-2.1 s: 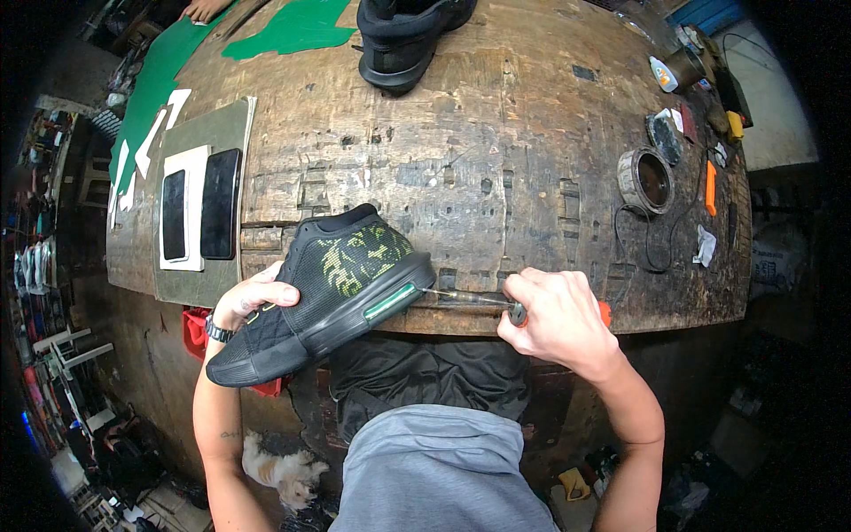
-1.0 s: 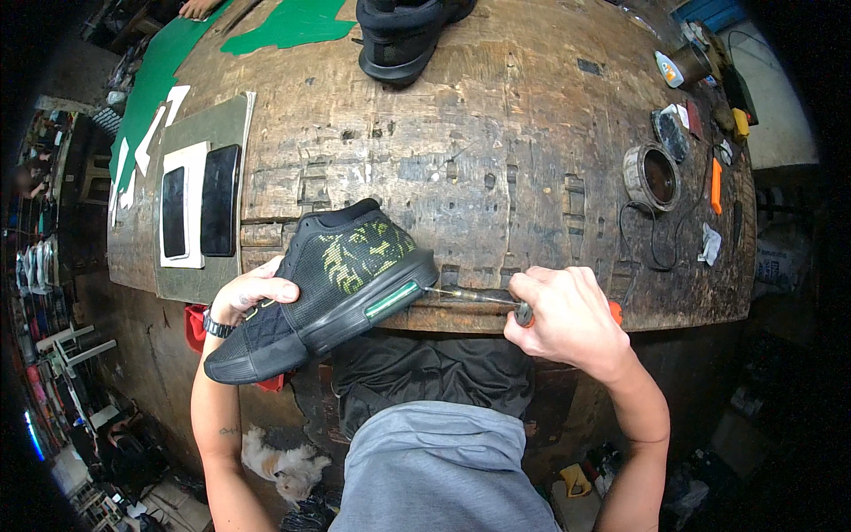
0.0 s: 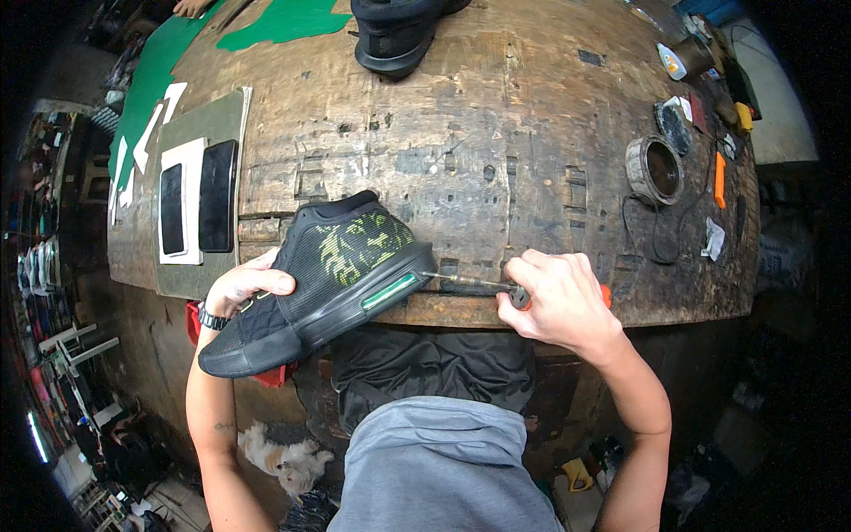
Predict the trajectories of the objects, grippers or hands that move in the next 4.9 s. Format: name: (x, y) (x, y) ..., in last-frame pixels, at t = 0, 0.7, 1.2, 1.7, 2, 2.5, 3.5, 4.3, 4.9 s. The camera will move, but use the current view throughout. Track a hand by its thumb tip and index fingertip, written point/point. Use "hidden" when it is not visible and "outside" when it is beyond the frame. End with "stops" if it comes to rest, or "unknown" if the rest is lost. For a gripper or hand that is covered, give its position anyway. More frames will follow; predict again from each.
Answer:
black sneaker with green lion pattern: (323, 285) (323, 284) (321, 284) (320, 283) (320, 282) (318, 281) (319, 283) (342, 304) (384, 264)
orange soldering iron: (548, 297) (548, 304) (547, 305) (551, 305) (553, 305) (551, 301) (540, 306) (505, 289) (485, 315)
left hand: (286, 285)/(312, 252) (288, 284)/(315, 252) (285, 284)/(316, 253) (282, 282)/(310, 251) (282, 284)/(311, 251) (282, 285)/(310, 252) (279, 287)/(306, 252) (291, 328)/(338, 268) (394, 299)/(379, 215)
right hand: (503, 295)/(521, 283) (510, 304)/(523, 290) (510, 307)/(522, 291) (513, 307)/(525, 293) (514, 308)/(529, 294) (513, 305)/(528, 291) (506, 308)/(521, 296) (475, 323)/(474, 250) (447, 323)/(472, 290)

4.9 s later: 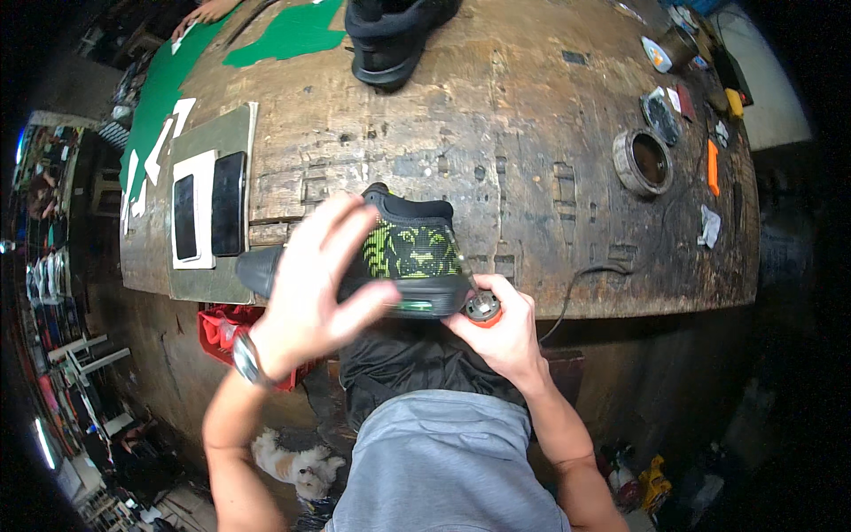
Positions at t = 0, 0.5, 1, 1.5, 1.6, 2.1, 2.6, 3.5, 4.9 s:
black sneaker with green lion pattern: (386, 262) (384, 259) (389, 250) (392, 246) (391, 245) (392, 246) (391, 245) (390, 245) hidden
orange soldering iron: (483, 307) (545, 329) (534, 336) (487, 347) (482, 350) (475, 345) (470, 350) (464, 354) (466, 355)
left hand: (393, 291)/(377, 214) (413, 313)/(428, 240) (409, 311)/(412, 227) (405, 308)/(405, 219) stops
right hand: (446, 316)/(469, 284) (516, 330)/(514, 291) (506, 328)/(508, 302) (469, 342)/(473, 323) (463, 344)/(469, 326) (455, 340)/(462, 328) (451, 342)/(457, 333) (445, 349)/(451, 342) (449, 349)/(455, 341)

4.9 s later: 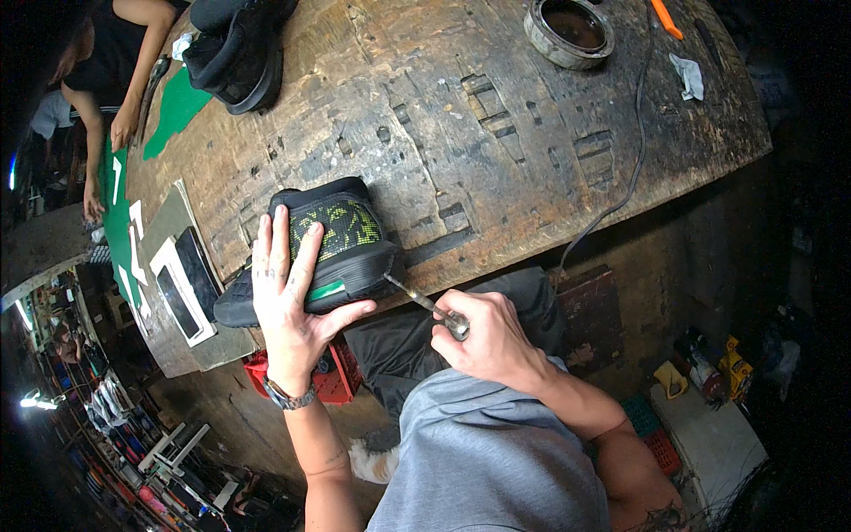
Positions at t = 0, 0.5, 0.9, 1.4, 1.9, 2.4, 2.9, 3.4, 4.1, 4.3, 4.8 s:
black sneaker with green lion pattern: hidden (327, 255) (329, 257) (331, 257) (333, 257) (334, 256) (329, 257) (312, 261) (307, 279) (302, 292) (323, 273)
orange soldering iron: (459, 326) (486, 312) (493, 316) (506, 323) (510, 322) (507, 325) (504, 320) (490, 312) (533, 277) (540, 255) (456, 124)
right hand: (437, 327)/(443, 315) (467, 313)/(471, 299) (470, 316)/(479, 304) (473, 321)/(480, 305) (477, 316)/(486, 304) (475, 323)/(481, 307) (474, 319)/(477, 301) (473, 313)/(479, 296) (505, 287)/(495, 202) (519, 288)/(518, 183) (464, 148)/(451, 81)

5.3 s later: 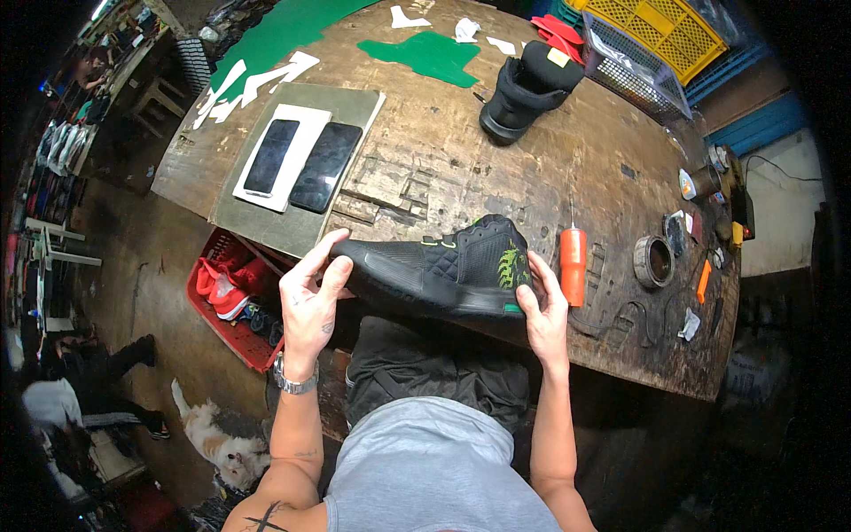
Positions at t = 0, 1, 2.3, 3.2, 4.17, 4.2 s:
black sneaker with green lion pattern: (445, 273) (427, 341) (465, 276) stops
left hand: (347, 257)/(344, 230) (341, 255)/(364, 237) (390, 260)/(371, 221) (391, 278)/(369, 220) (401, 296)/(362, 240) (401, 300)/(367, 243)
right hand: (516, 286)/(530, 253) (529, 364)/(489, 364) (534, 283)/(538, 264) (527, 314)/(548, 264) (517, 307)/(551, 269) (520, 303)/(552, 270)

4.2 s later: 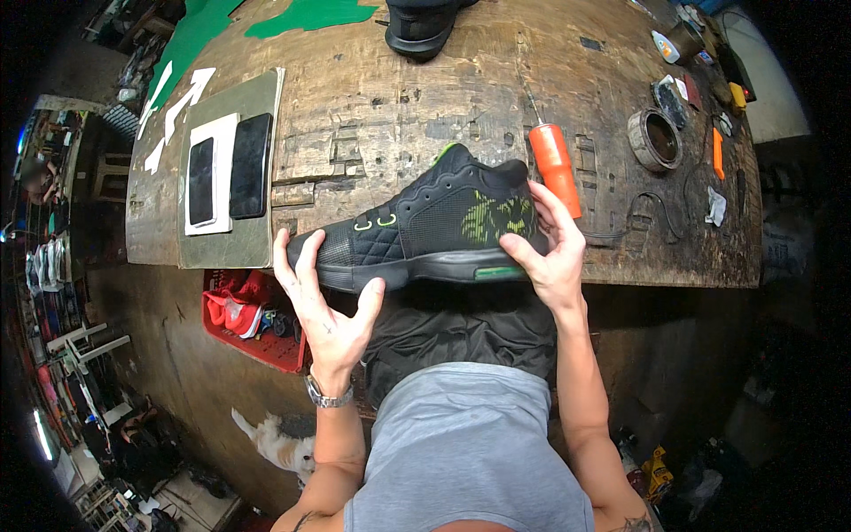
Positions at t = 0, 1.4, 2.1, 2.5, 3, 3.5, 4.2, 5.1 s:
black sneaker with green lion pattern: (423, 231) (430, 297) (428, 298) (429, 298) (430, 297) (434, 301) (442, 291) (455, 289)
left hand: (363, 276)/(304, 232) (413, 376)/(431, 331) (409, 373)/(420, 352) (412, 371)/(419, 357) (419, 366)/(427, 355) (425, 364)/(431, 349) (417, 373)/(434, 350) (421, 358)/(440, 337)
right hand: (498, 238)/(531, 182) (393, 346)/(403, 258) (381, 344)/(396, 260) (383, 339)/(400, 260) (387, 331)/(404, 258) (398, 333)/(411, 263) (414, 321)/(428, 249) (438, 307)/(451, 240)

